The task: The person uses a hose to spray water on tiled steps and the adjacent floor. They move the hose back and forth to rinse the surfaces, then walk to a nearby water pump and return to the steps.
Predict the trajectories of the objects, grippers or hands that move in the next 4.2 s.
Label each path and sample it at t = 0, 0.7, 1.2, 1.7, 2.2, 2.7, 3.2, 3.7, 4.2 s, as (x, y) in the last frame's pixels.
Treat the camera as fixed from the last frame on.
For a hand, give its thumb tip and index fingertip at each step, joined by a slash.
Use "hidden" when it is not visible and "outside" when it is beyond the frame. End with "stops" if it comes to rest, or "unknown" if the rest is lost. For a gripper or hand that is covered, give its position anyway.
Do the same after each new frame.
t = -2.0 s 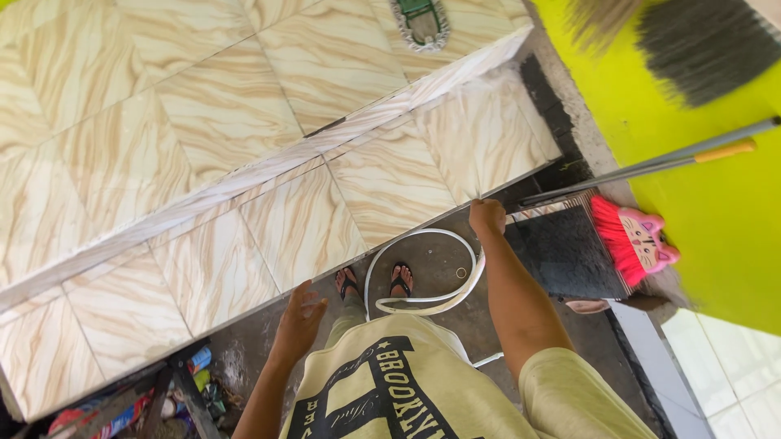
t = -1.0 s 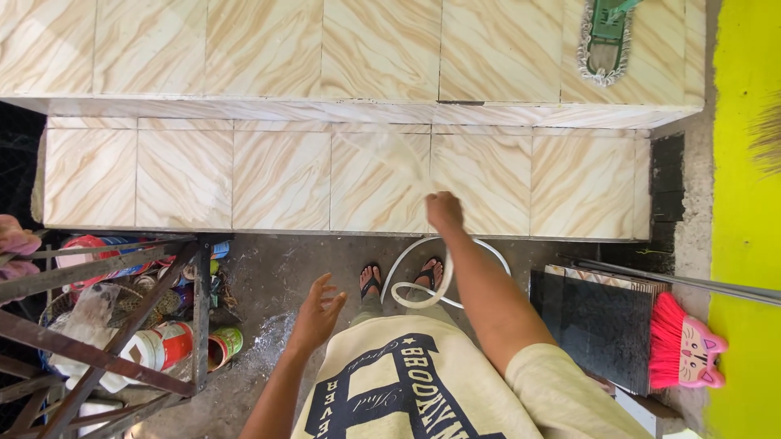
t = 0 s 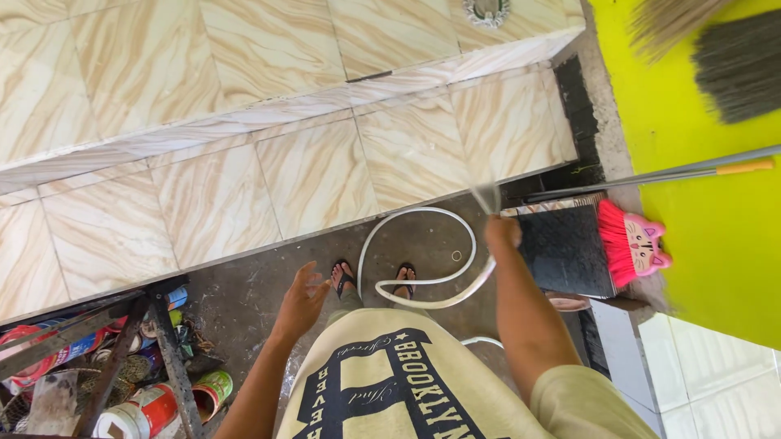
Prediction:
white water hose: (442, 305) (454, 322) (464, 319) (427, 315) (395, 320) (355, 323) (374, 315) (423, 314) (429, 304)
left hand: (330, 283)/(314, 265) (382, 305)/(362, 288) (381, 310)/(361, 293) (332, 337)/(318, 325) (270, 361)/(261, 351) (238, 362)/(233, 351) (247, 350)/(242, 338) (294, 310)/(288, 297) (333, 295)/(326, 282)
right hand: (497, 216)/(503, 224) (456, 236)/(451, 248) (493, 241)/(495, 250) (388, 246)/(393, 257) (368, 235)/(380, 238) (304, 245)/(316, 250) (370, 225)/(376, 231) (480, 240)/(477, 247) (495, 220)/(487, 224)

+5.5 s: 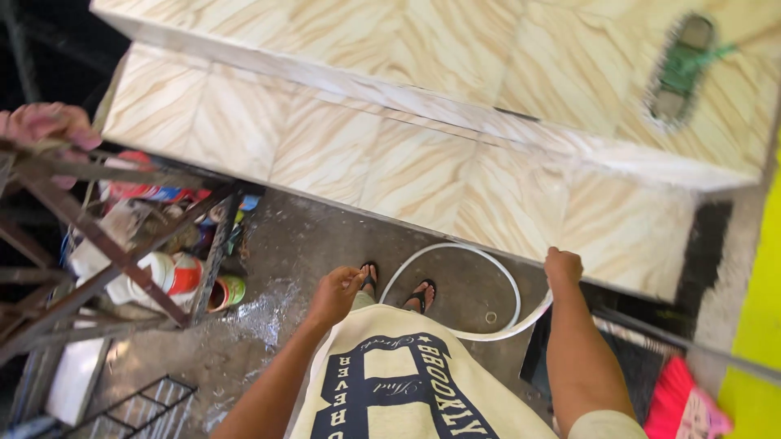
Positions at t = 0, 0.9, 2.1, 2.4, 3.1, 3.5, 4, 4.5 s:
white water hose: (494, 337) (389, 251) (322, 214) (317, 211) (335, 204) (328, 202) (323, 200) (324, 196)
left hand: (362, 277)/(363, 277) (270, 241)/(274, 240) (239, 228)/(244, 227) (236, 226)/(241, 225) (244, 216)/(248, 215) stops
right hand: (548, 253)/(548, 262) (346, 182)/(357, 192) (263, 138)/(280, 148) (252, 141)/(269, 151) (302, 100)/(314, 115) (291, 90)/(304, 105) (282, 82)/(295, 96) (298, 67)/(310, 83)

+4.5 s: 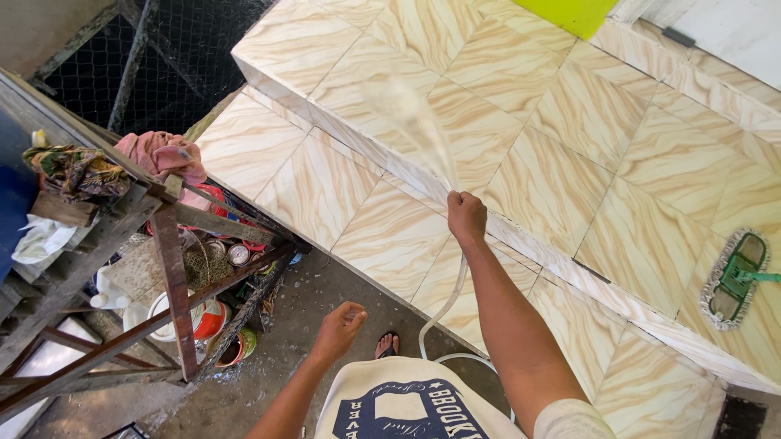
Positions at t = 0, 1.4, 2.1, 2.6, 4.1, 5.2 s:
white water hose: (437, 317) (437, 316) (456, 337) (486, 368) (573, 412) (586, 400)
left hand: (364, 316)/(362, 313) (370, 317)/(370, 317) (384, 317)/(383, 318) (441, 331)/(437, 330) (514, 381)/(506, 378) (511, 383)/(502, 379)
right hand: (452, 195)/(452, 207) (470, 169)/(474, 189) (514, 248)/(507, 259) (595, 351)/(584, 352) (715, 420)/(702, 416) (757, 395)/(734, 390)

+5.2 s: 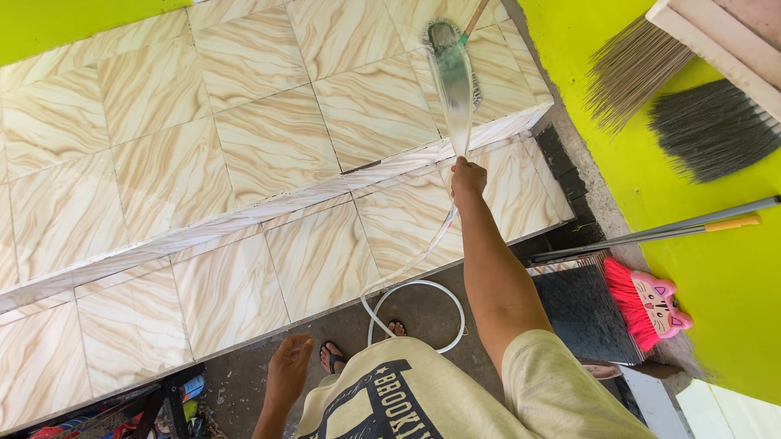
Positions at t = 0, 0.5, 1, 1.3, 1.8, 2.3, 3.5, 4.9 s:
white water hose: (388, 280) (387, 279) (386, 277) (385, 276) (387, 274) (386, 273) (396, 292) (400, 298)
right hand: (462, 161)/(452, 171) (461, 158)/(451, 168) (461, 156)/(451, 166) (461, 155)/(451, 164) (460, 151)/(451, 162) (458, 151)/(450, 160) (470, 195)/(460, 202) (477, 204)/(467, 213)

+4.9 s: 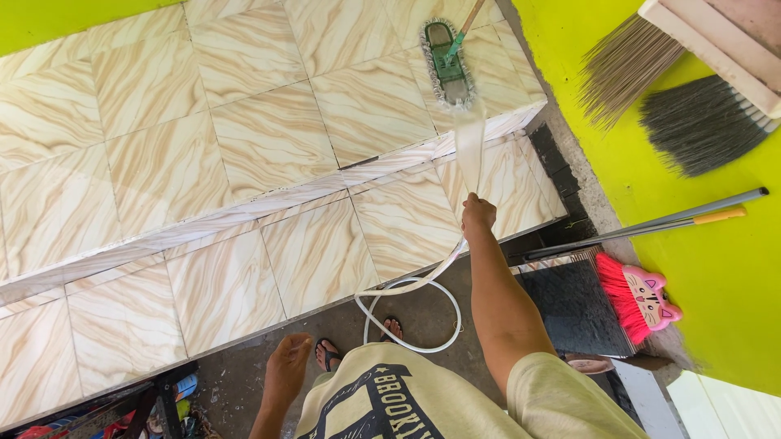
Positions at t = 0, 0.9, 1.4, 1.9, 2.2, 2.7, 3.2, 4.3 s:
white water hose: (398, 290) (398, 291) (395, 283) (391, 278) (390, 276) (392, 272) (391, 272) (390, 266)
right hand: (474, 197)/(465, 206) (474, 195)/(464, 205) (474, 182)/(463, 190) (472, 164)/(461, 174) (471, 158)/(460, 169) (468, 150)/(459, 162) (469, 145)/(458, 158) (486, 120)/(472, 130)

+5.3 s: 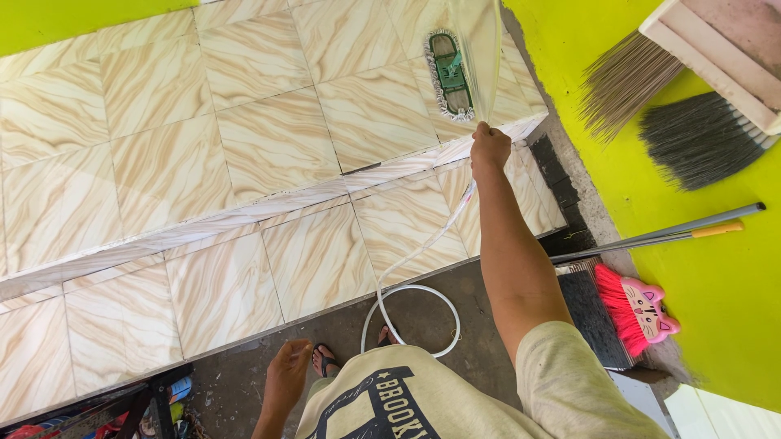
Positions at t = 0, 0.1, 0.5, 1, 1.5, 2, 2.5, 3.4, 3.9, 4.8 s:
white water hose: (390, 270) (390, 269) (390, 270) (388, 271) (387, 273) (386, 273) (383, 274) (385, 270) (381, 274) (375, 280)
right hand: (484, 129)/(473, 139) (484, 128)/(472, 138) (479, 130)/(469, 140) (469, 133)/(460, 144) (466, 131)/(458, 143) (457, 133)/(450, 147) (444, 135)/(439, 147) (462, 128)/(450, 141) (437, 136)/(430, 149) (404, 146)/(401, 159)

